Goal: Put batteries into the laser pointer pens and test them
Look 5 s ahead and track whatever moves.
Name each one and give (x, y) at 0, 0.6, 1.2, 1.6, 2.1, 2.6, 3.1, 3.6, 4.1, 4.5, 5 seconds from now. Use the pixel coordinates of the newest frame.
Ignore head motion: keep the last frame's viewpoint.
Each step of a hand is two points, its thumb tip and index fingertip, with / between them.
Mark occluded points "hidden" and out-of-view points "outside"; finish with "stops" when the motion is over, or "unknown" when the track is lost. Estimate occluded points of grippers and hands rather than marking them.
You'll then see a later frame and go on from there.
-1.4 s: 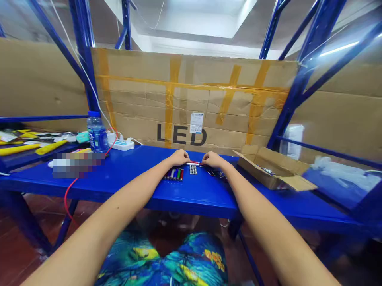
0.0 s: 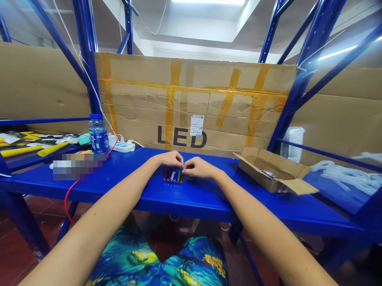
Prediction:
red laser pointer pen: (182, 178) (185, 176) (208, 157) (205, 160) (201, 161) (196, 160) (201, 162) (199, 163) (195, 162) (198, 161) (198, 163)
silver button battery: hidden hidden hidden (197, 179) (193, 176) (195, 155) hidden hidden hidden hidden hidden
silver button battery: hidden hidden hidden hidden (194, 179) (194, 179) (194, 178) (194, 177) (195, 156) hidden hidden
left hand: (182, 167)/(181, 168) (184, 158)/(182, 161) (194, 176)/(197, 178) (192, 176)/(197, 178) (189, 179)/(190, 178) (193, 157)/(194, 157) (192, 177)/(194, 178) (191, 178)/(192, 179) (193, 157)/(195, 158) (193, 164)/(194, 165) (193, 178)/(198, 178)
right hand: (184, 171)/(185, 174) (186, 184)/(189, 176) (208, 158)/(207, 156) (204, 160)/(203, 158) (200, 161)/(200, 161) (194, 162)/(193, 161) (203, 162)/(198, 161) (201, 164)/(198, 163) (195, 166)/(194, 164) (201, 165)/(197, 162) (201, 165)/(197, 163)

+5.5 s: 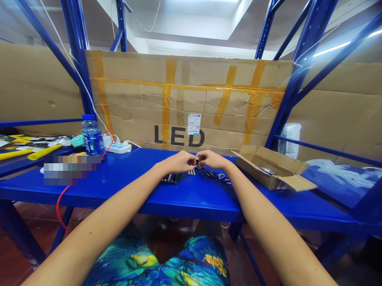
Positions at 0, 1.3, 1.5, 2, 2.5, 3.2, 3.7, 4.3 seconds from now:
small metal pen end cap: hidden hidden (182, 163) (191, 154) (193, 154) stops
left hand: (192, 167)/(194, 168) (191, 157)/(195, 159) (182, 166)/(182, 167) (190, 155)/(191, 156) (194, 157)/(193, 158) stops
right hand: (200, 165)/(197, 164) (198, 166)/(195, 165) (201, 164)/(196, 163) (197, 165)/(192, 160) (197, 160)/(196, 156) (197, 159)/(200, 160) stops

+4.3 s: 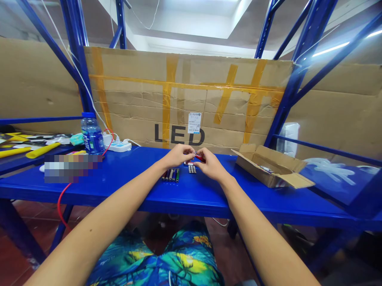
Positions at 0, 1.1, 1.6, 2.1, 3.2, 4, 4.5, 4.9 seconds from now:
red laser pointer pen: (199, 157) (212, 153) (210, 154) (211, 154) (209, 151) (210, 153) (207, 145) (203, 149)
small metal pen end cap: (195, 154) (209, 150) (207, 149) (208, 150) hidden hidden hidden hidden
small carabiner keychain clip: hidden hidden hidden hidden hidden (205, 152) (200, 147) (197, 143)
left hand: (196, 157)/(195, 158) outside unknown
right hand: (196, 160)/(197, 158) (208, 150)/(210, 156) (207, 149)/(206, 154) (207, 149)/(208, 153) (207, 151)/(204, 146) (209, 140)/(210, 145) (207, 143)/(206, 144) (202, 149)/(200, 150)

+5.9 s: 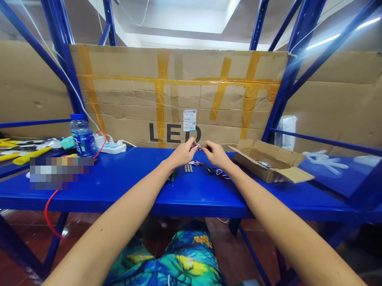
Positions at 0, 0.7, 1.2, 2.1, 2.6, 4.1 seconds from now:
red laser pointer pen: (201, 148) (193, 144) (200, 149) stops
left hand: (197, 147)/(197, 148) (194, 142)/(192, 143) (203, 146)/(200, 148) (176, 126)/(193, 137) stops

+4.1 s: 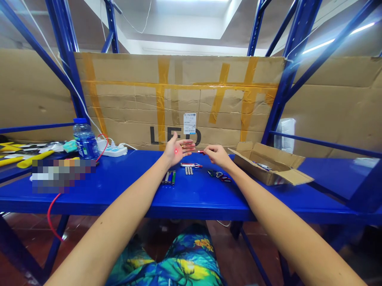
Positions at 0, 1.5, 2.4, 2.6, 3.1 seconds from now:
red laser pointer pen: (202, 152) (191, 154) (190, 163) (190, 163) hidden
left hand: (175, 130)/(192, 142) (187, 154)/(187, 154) (186, 162)/(186, 163) (186, 162)/(187, 162) (175, 170)/(175, 169)
right hand: (205, 150)/(204, 155) (198, 156)/(196, 157) (197, 161)/(197, 164) (197, 160)/(196, 163) (185, 173)/(179, 175)

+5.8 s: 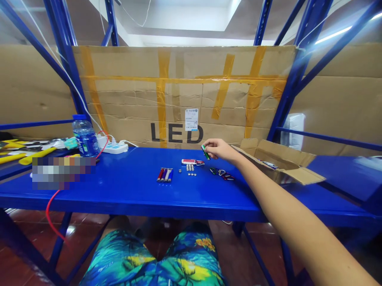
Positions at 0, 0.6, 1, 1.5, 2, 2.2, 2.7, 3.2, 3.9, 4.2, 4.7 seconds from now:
green laser pointer pen: (205, 152) (205, 155) (206, 157) (205, 159) (204, 157) (204, 156) (199, 157) stops
silver button battery: (195, 175) (195, 175) (195, 175) (195, 175) (196, 175) (197, 174) (198, 151) hidden hidden hidden hidden
silver button battery: (192, 174) (192, 174) (192, 174) (192, 174) (192, 174) (192, 174) (192, 174) (192, 174) (193, 174) (194, 173) (200, 155)
right hand: (204, 152)/(203, 149) (204, 154)/(202, 152) (204, 155)/(203, 154) (204, 158)/(203, 160) (203, 157)/(204, 156) (203, 156)/(204, 154) (198, 161)/(199, 157) (200, 161)/(200, 156) (206, 162)/(203, 158) (205, 163)/(202, 160) (202, 163)/(201, 159)

